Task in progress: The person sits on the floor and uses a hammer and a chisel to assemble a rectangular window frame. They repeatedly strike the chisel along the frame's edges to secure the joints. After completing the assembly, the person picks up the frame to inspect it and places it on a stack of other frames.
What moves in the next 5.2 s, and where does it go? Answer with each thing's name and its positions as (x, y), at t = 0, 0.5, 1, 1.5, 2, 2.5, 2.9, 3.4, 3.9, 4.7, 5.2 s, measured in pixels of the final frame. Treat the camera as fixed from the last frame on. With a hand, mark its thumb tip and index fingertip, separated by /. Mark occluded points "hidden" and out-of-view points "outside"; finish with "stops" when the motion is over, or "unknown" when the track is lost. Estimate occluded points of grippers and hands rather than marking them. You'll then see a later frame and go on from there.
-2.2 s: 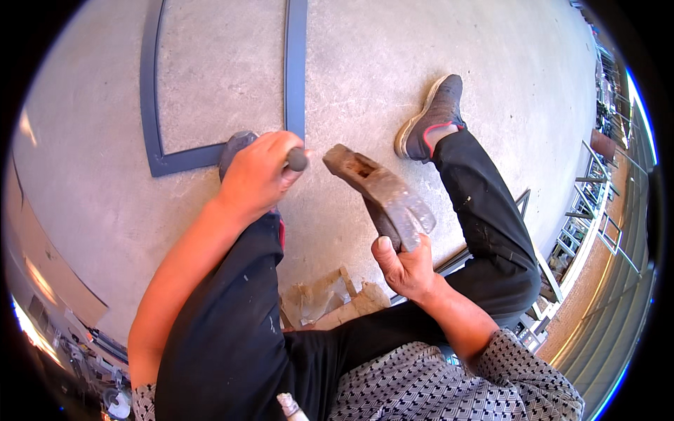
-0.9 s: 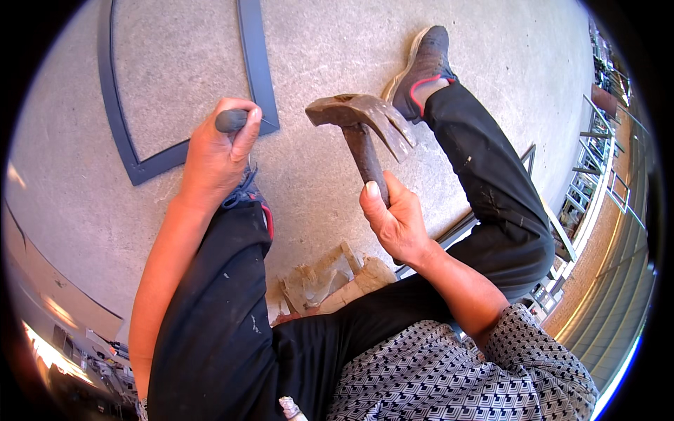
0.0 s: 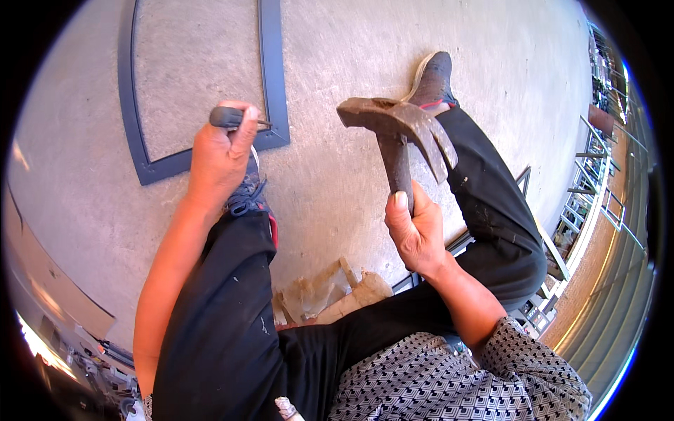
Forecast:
claw hammer: (394, 151) (381, 154) (399, 152) (384, 153) (364, 174) stops
dark-handled chisel: (234, 119) (241, 118) (267, 124) (280, 128) (130, 178) (165, 193) (159, 188) (119, 185) (107, 184) (132, 163) (170, 189)
blue-grey rectangular window frame: (198, 63) (198, 63) (198, 63) (198, 63) (198, 63) (198, 63) (191, 49) (168, 58) (164, 64) (179, 92) (175, 90)
left hand: (257, 113)/(257, 118) (262, 113)/(262, 117) (287, 123)/(279, 123) (288, 129)/(282, 125) (135, 159)/(142, 163) (165, 157)/(173, 177) (160, 151)/(165, 168) (124, 152)/(120, 172) (114, 157)/(106, 173) (141, 161)/(129, 148) (185, 192)/(182, 167)
right hand: (388, 198)/(389, 205) (381, 200)/(383, 212) (397, 205)/(393, 216) (376, 199)/(381, 205) (354, 174)/(363, 194) (348, 179)/(356, 196) stops

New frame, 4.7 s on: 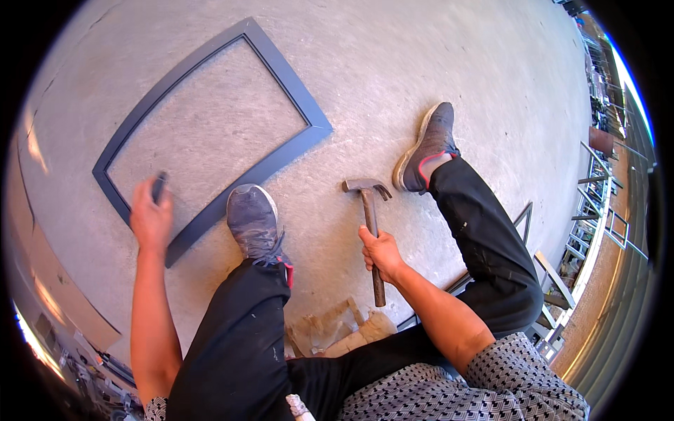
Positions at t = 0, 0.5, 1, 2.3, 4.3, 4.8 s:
claw hammer: (371, 223) (371, 221) (367, 218) (353, 209) (331, 225) (332, 225)
dark-handled chisel: (157, 193) (192, 223) (163, 224) (171, 215) (234, 197) (246, 201)
blue-grey rectangular window frame: (205, 132) (201, 129) (189, 133) (199, 130) stops
left hand: (165, 193)/(154, 178) (206, 227)/(205, 203) (176, 229)/(181, 205) (189, 213)/(185, 193) (248, 188)/(252, 183) (264, 196)/(264, 190)
right hand: (361, 226)/(368, 240) (361, 227)/(367, 240) (357, 225)/(364, 239) (342, 215)/(349, 229) (320, 230)/(325, 245) (322, 230)/(326, 245)

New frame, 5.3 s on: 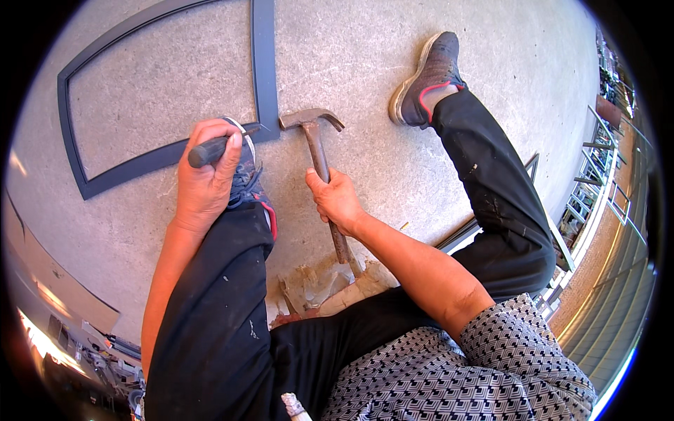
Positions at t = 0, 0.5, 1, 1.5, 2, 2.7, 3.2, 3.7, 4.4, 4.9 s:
claw hammer: (319, 164) (332, 152) (367, 182) (463, 218) (388, 156) (370, 157) (362, 161) (363, 166) (380, 155) (374, 153)
dark-handled chisel: (215, 149) (234, 150) (272, 146) (282, 143) (219, 143) (218, 146) (217, 148) (239, 147) (232, 136) (219, 128)
left hand: (240, 138)/(237, 133) (256, 139)/(252, 134) (277, 150)/(273, 137) (279, 150)/(278, 135) (244, 129)/(243, 130) (239, 132)/(240, 133) (240, 134)/(241, 133) (258, 137)/(252, 132) (249, 127)/(248, 130) (238, 118)/(244, 121)
right hand: (308, 170)/(315, 187) (322, 167)/(332, 182) (356, 224)/(367, 195) (382, 250)/(389, 231) (385, 201)/(393, 203) (369, 205)/(382, 206) (362, 208)/(378, 208) (363, 212)/(380, 210) (380, 208)/(390, 211) (374, 203)/(386, 205)

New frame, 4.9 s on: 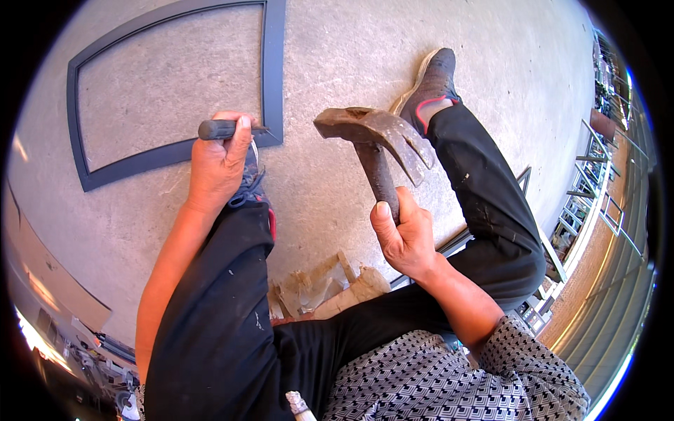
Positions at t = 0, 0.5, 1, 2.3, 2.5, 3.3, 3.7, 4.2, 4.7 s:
claw hammer: (373, 161) (368, 161) (466, 187) (377, 149) (385, 138) (364, 160) (362, 172) stops
dark-handled chisel: (227, 129) (233, 130) (273, 129) (241, 118) (262, 123) (133, 137) (149, 196) (148, 177) (111, 161)
blue-grey rectangular window frame: (173, 81) (173, 81) (173, 81) (173, 81) (173, 81) (173, 81) (173, 81) (166, 79) (155, 75)
left hand: (247, 121)/(251, 125) (255, 122)/(255, 125) (285, 134)/(278, 131) (266, 114)/(261, 118) (281, 120)/(270, 124) (144, 122)/(157, 125) (148, 158)/(153, 179) (151, 143)/(156, 166) (119, 133)/(119, 154)
right hand: (372, 207)/(383, 210) (368, 207)/(380, 211) (396, 234)/(397, 229) (375, 201)/(386, 204) (385, 199)/(389, 203) (359, 167)/(365, 192) stops

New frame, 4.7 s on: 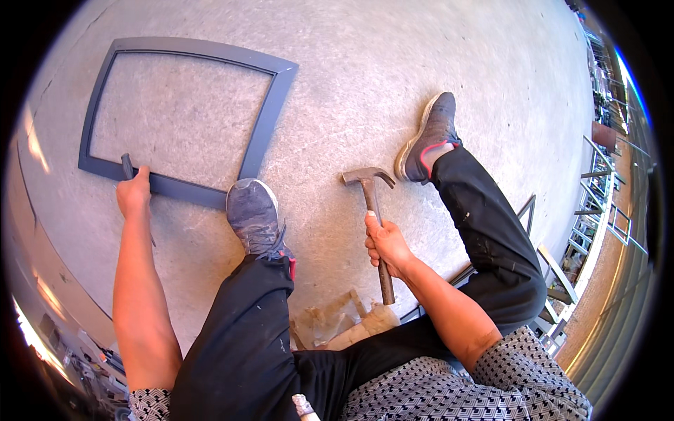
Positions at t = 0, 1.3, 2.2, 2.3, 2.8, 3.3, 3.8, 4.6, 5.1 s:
claw hammer: (373, 213) (357, 159) (335, 166) (338, 163) (335, 167) stops
dark-handled chisel: (135, 192) (166, 212) (155, 205) (154, 205) (152, 190) (218, 165) (229, 178) (236, 179) (237, 180)
left hand: (144, 166)/(143, 186) (179, 199)/(160, 210) (163, 199)/(150, 206) (163, 200)/(150, 205) (165, 180)/(169, 187) (235, 157)/(236, 151) (250, 170)/(249, 164) (260, 171)/(256, 164) (262, 170)/(258, 165)
right hand: (368, 212)/(371, 234) (357, 160)/(359, 185) (335, 166)/(342, 192) (336, 165)/(343, 191) (333, 169)/(341, 195) (332, 165)/(340, 191) (331, 167)/(338, 192) (330, 171)/(335, 197) (329, 172)/(335, 197)

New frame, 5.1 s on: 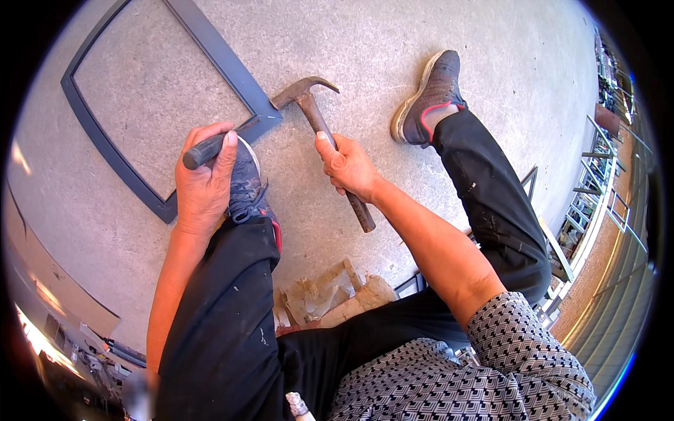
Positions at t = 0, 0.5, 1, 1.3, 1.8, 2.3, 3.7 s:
claw hammer: (320, 128) (332, 122) (431, 171) (372, 160) (360, 177) (374, 141) (361, 142)
dark-handled chisel: (210, 149) (243, 135) (273, 127) (268, 127) (269, 129) (210, 140) (221, 141)
left hand: (236, 136)/(234, 130) (260, 129)/(252, 125) (272, 134)/(270, 124) (272, 130)/(268, 122) (274, 136)/(268, 125) (234, 130)/(234, 124) (241, 131)/(240, 127)
right hand: (318, 133)/(325, 161) (328, 151)/(341, 160) (371, 233)/(377, 209) (365, 208)/(383, 195) (354, 217)/(366, 195) (377, 193)/(386, 201) (367, 195)/(380, 202)

